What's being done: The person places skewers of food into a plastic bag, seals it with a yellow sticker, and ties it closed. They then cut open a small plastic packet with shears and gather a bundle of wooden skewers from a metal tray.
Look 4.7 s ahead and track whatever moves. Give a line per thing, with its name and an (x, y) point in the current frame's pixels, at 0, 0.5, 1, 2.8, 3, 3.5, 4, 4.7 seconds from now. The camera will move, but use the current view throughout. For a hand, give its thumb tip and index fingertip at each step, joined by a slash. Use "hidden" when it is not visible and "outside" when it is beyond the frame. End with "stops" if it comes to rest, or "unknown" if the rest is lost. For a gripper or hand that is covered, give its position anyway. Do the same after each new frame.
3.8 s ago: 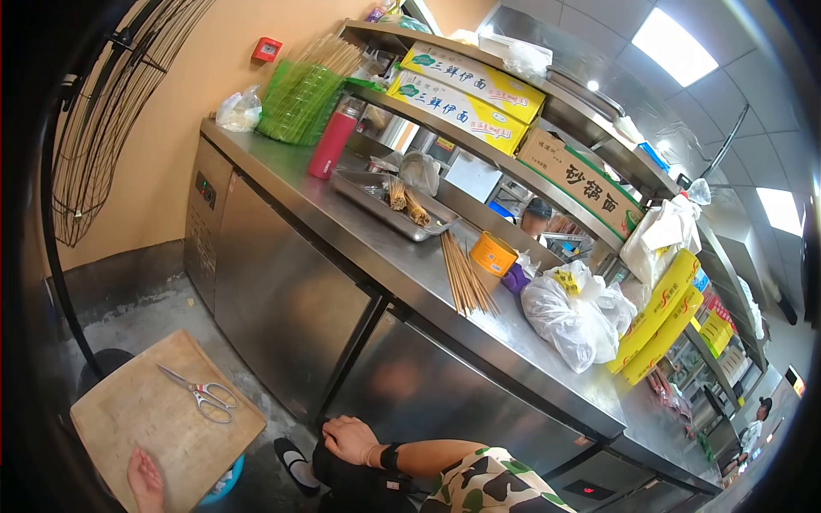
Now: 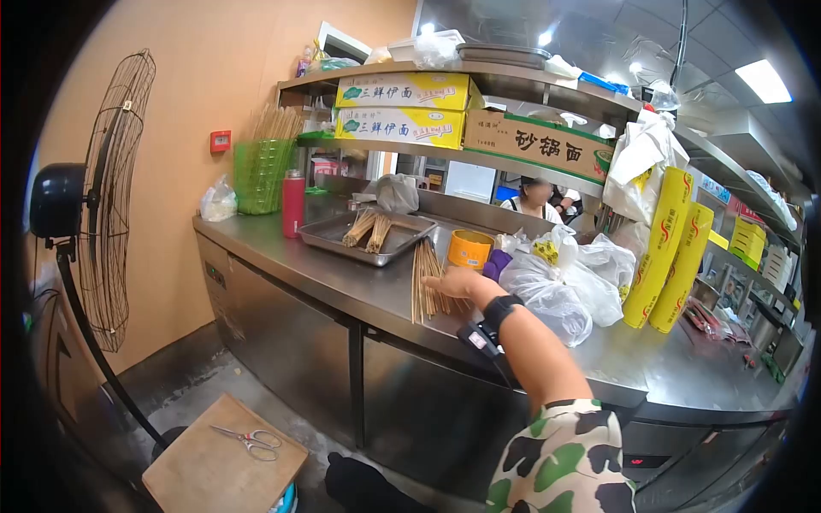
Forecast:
bundle of wooden skewers: hidden hidden (453, 280) (482, 262) (341, 292) (253, 507) stops

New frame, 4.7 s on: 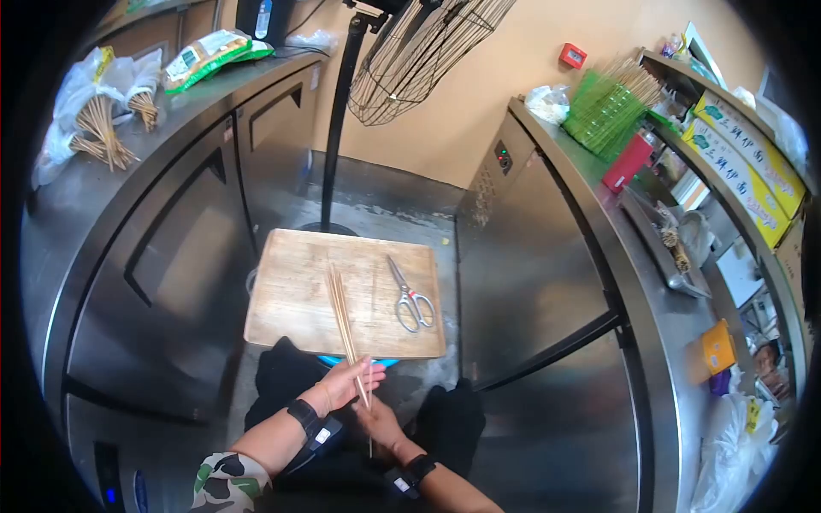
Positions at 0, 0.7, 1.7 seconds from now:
bundle of wooden skewers: (350, 348) (343, 328) (394, 382)
left hand: (366, 360)/(372, 363) (350, 340)/(350, 350) (359, 434)/(363, 439)
right hand: (355, 403)/(357, 402) (380, 405)/(357, 406) (485, 290)/(471, 282)

